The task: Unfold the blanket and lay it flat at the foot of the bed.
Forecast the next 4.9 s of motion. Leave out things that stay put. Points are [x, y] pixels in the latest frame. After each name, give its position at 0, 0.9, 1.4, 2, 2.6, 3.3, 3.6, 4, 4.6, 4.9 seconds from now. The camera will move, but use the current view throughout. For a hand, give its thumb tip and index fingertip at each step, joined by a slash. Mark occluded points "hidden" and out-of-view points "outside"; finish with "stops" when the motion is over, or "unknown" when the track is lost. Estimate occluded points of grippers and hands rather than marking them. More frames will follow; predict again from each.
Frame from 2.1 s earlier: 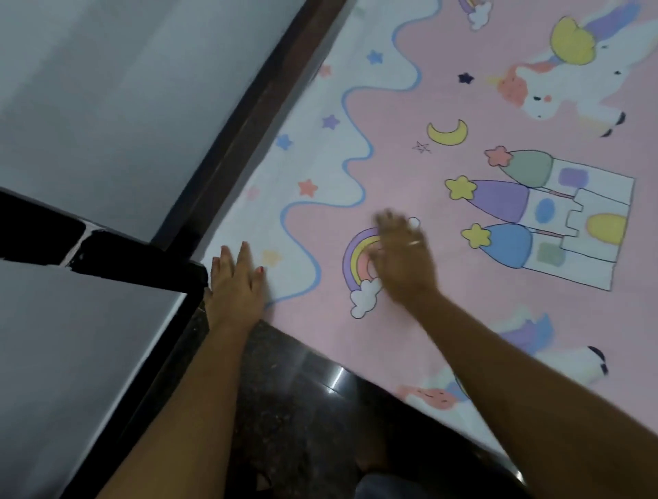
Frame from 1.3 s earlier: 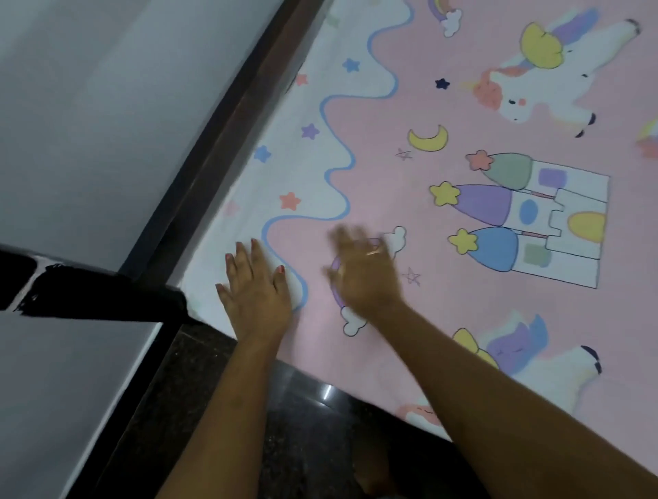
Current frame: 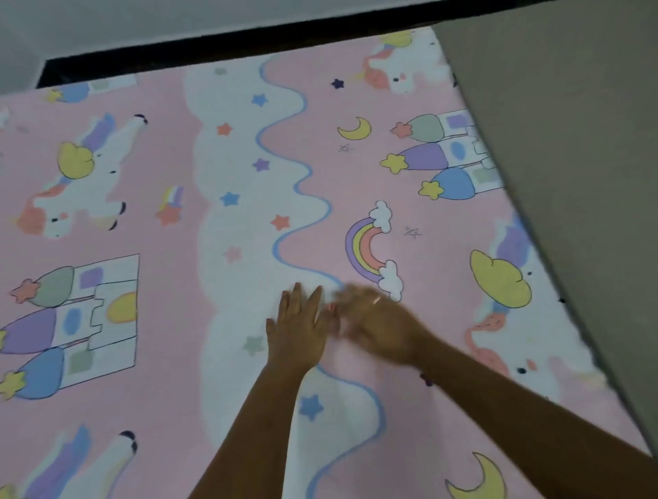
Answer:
left hand: [327, 305]/[319, 283] [504, 394]/[470, 368] outside outside outside outside outside outside outside outside
right hand: [344, 324]/[337, 315] [578, 333]/[560, 302] outside outside outside outside outside outside outside outside

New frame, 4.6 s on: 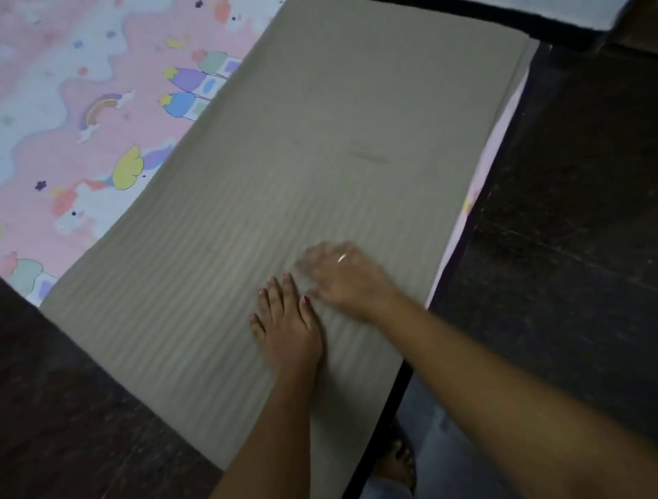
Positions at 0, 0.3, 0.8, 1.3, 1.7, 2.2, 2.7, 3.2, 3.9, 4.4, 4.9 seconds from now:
left hand: [297, 298]/[280, 277] [297, 356]/[271, 329] [360, 222]/[326, 217] [384, 152]/[357, 138] [403, 112]/[372, 101] [387, 82]/[357, 75] [307, 115]/[284, 111] [317, 116]/[292, 112] [199, 267]/[175, 277] [264, 174]/[234, 178] [305, 125]/[274, 124]
right hand: [308, 283]/[304, 254] [389, 239]/[390, 207] [392, 189]/[373, 174] [379, 140]/[364, 137] [487, 27]/[496, 13] [440, 23]/[438, 15] [335, 104]/[316, 98] [413, 7]/[425, 22] [241, 266]/[225, 265] [304, 112]/[292, 96] [387, 16]/[392, 4]

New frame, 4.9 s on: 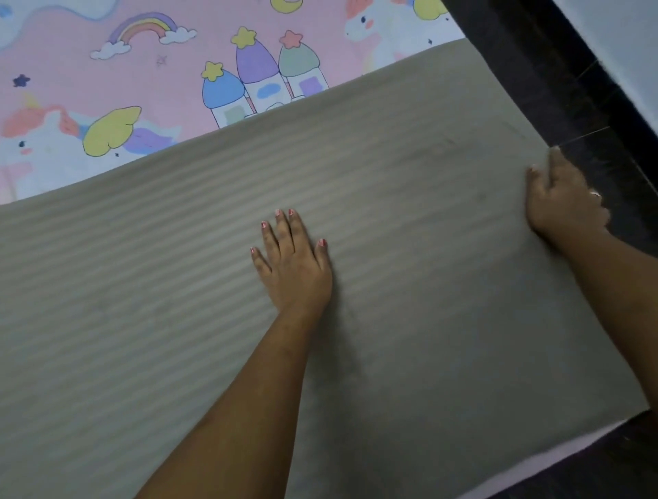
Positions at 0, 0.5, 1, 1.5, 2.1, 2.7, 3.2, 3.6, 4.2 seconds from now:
left hand: [317, 238]/[286, 209] [276, 207]/[251, 183] [383, 169]/[355, 143] [389, 145]/[364, 125] [412, 157]/[385, 133] [581, 339]/[552, 289] [486, 464]/[464, 389] [463, 355]/[451, 303] [500, 335]/[486, 289]
right hand: [531, 171]/[554, 155] [267, 189]/[251, 166] [480, 114]/[486, 93] [373, 125]/[366, 97] [507, 132]/[533, 122] outside/[651, 336] [583, 363]/[638, 352] [455, 303]/[469, 261] [654, 298]/[645, 330]

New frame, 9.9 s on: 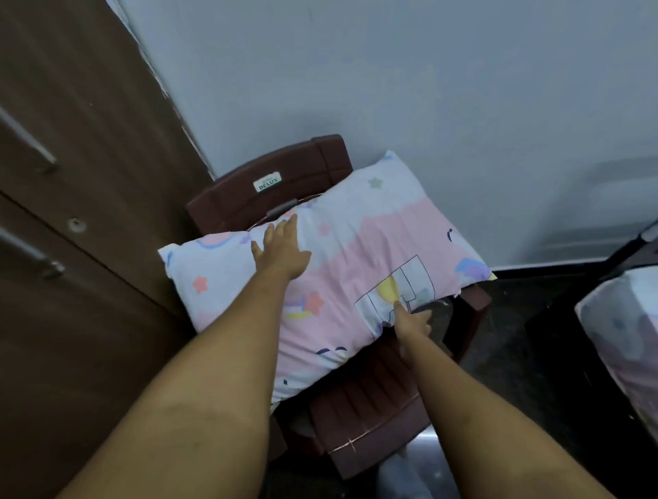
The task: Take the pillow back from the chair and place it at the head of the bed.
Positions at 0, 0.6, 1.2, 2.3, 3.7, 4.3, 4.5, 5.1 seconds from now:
pink and white patterned pillow: [324, 273] [324, 287] [324, 268] [591, 325] outside outside outside outside
left hand: [307, 250]/[291, 213] [318, 224]/[290, 220] [302, 166]/[302, 168] outside/[639, 217] outside outside outside outside
right hand: [395, 302]/[426, 312] [380, 269]/[402, 298] [437, 212]/[427, 232] outside outside outside outside outside

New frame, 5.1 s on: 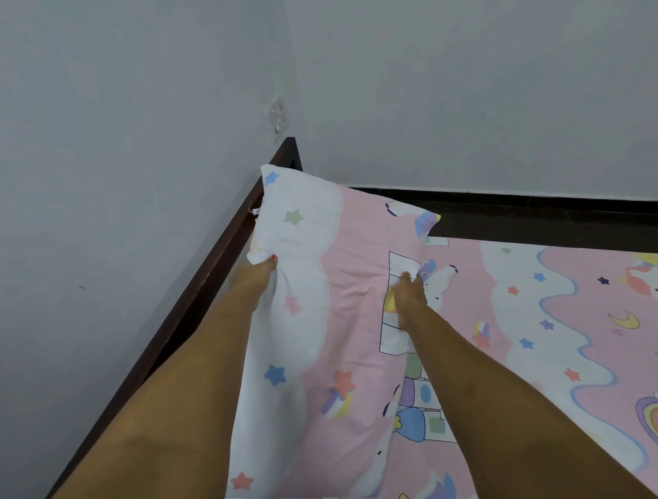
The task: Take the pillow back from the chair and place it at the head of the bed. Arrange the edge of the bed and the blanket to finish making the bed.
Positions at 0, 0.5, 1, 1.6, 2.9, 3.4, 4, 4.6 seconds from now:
left hand: [274, 253]/[260, 264] [278, 258]/[266, 270] [307, 291]/[296, 277] [312, 327]/[299, 306] outside outside outside outside
right hand: [410, 275]/[419, 273] [390, 273]/[400, 276] [334, 317]/[353, 304] [334, 331]/[344, 309] outside outside outside outside

